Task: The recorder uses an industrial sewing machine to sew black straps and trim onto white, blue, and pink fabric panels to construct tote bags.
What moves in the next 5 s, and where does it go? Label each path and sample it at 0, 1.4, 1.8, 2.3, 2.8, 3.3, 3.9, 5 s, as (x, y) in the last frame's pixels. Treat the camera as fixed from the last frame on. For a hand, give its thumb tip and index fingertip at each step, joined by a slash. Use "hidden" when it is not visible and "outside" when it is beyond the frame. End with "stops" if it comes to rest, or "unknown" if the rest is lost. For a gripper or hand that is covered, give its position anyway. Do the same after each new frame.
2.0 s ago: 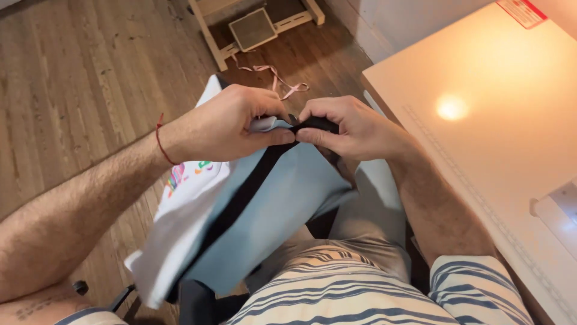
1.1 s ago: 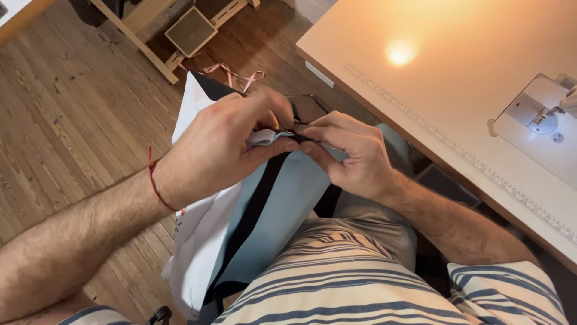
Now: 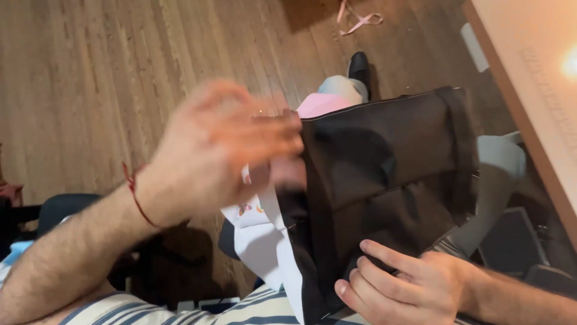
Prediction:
blue, white, pink and black tote bag: (347, 194) (347, 169) (357, 179) (312, 111) (380, 179) (402, 172) (395, 175) (423, 181)
left hand: (294, 180)/(292, 144) (323, 223)/(357, 206) (342, 213)/(353, 201) (461, 10)/(474, 17) outside outside/(570, 193) (574, 207)/(560, 185) unknown
right hand: (362, 279)/(347, 279) (370, 216)/(372, 209) (370, 213)/(373, 207) (480, 87)/(472, 56) (560, 222)/(556, 227) (576, 231)/outside (540, 240)/(565, 229) outside

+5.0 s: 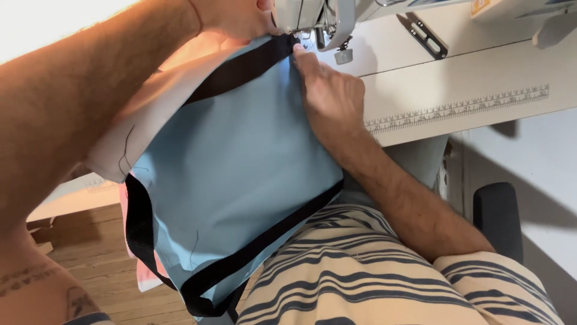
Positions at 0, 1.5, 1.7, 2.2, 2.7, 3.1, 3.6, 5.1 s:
blue, white, pink and black tote bag: (230, 162) (238, 165) (194, 154) (205, 183) (203, 182) (198, 169) (193, 154) (191, 155)
right hand: (306, 69)/(301, 47) (303, 83)/(297, 55) (298, 99)/(298, 82) (292, 95)/(293, 62) (297, 113)/(296, 84) (296, 119)/(297, 93) (495, 62)/(531, 30) (501, 81)/(541, 46)

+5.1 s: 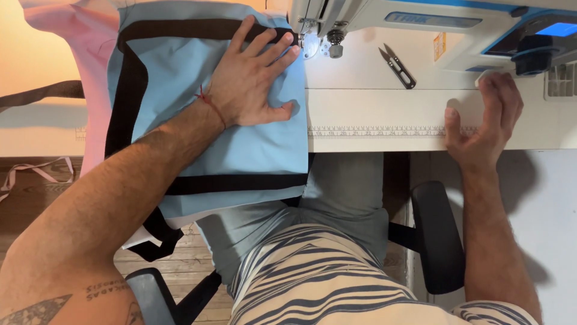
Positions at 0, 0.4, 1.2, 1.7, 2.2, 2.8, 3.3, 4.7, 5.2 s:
right hand: (451, 108)/(480, 84) (454, 110)/(476, 87) (460, 102)/(467, 86) (456, 109)/(483, 77) (457, 110)/(475, 84) (461, 99)/(469, 82) (457, 106)/(481, 75) (460, 102)/(468, 82) (473, 101)/(486, 81)

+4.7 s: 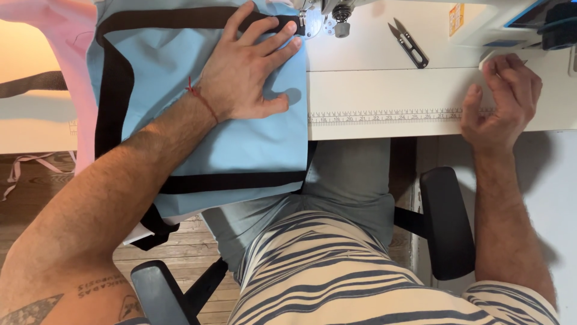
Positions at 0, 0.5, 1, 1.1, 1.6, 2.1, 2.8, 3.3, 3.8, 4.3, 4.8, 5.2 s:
blue, white, pink and black tote bag: (176, 107) (170, 104) (165, 110) (158, 113) (114, 95) (109, 83) (104, 77) (109, 81) (188, 102) (157, 153) (160, 145) (171, 123)
black thread snips: (408, 44) (408, 44) (408, 44) (408, 44) (407, 48) (240, 25) (284, 50) (341, 39) (341, 39) hidden hidden hidden
left hand: (285, 96)/(291, 40) (283, 101)/(289, 40) (275, 105)/(281, 47) (268, 107)/(276, 50) (227, 98)/(228, 42) (214, 88)/(215, 29) (212, 78)/(213, 34) outside (80, 44)/(24, 42) outside (112, 239)/outside (15, 248)/(9, 237)
right hand: (477, 89)/(487, 66) (493, 88)/(509, 66) (574, 73)/outside (552, 91)/(555, 78) (402, 65)/(410, 58) (245, 61)/(245, 32) (287, 69)/(292, 49) (297, 83)/(302, 54) (257, 96)/(237, 78) (152, 64)/(154, 72) outside/(126, 22) outside/(131, 12)

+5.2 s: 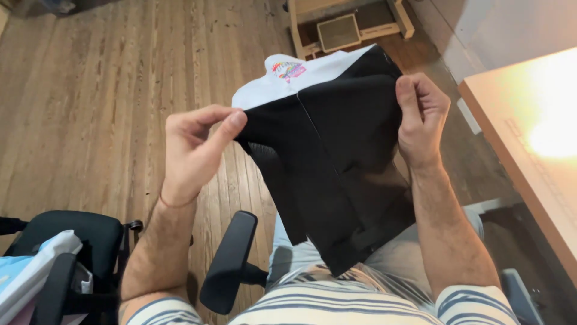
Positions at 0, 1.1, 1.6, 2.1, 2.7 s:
blue, white, pink and black tote bag: (329, 149) (354, 171) (357, 177) (346, 165) (348, 167)
left hand: (242, 116)/(246, 112) (348, 143)/(315, 134) (349, 169)/(316, 159) (322, 184)/(294, 185) (355, 168)/(353, 141)
right hand: (402, 79)/(396, 97) (372, 136)/(372, 143) (365, 147)/(365, 140) (392, 141)/(394, 156) (364, 155)/(373, 163)

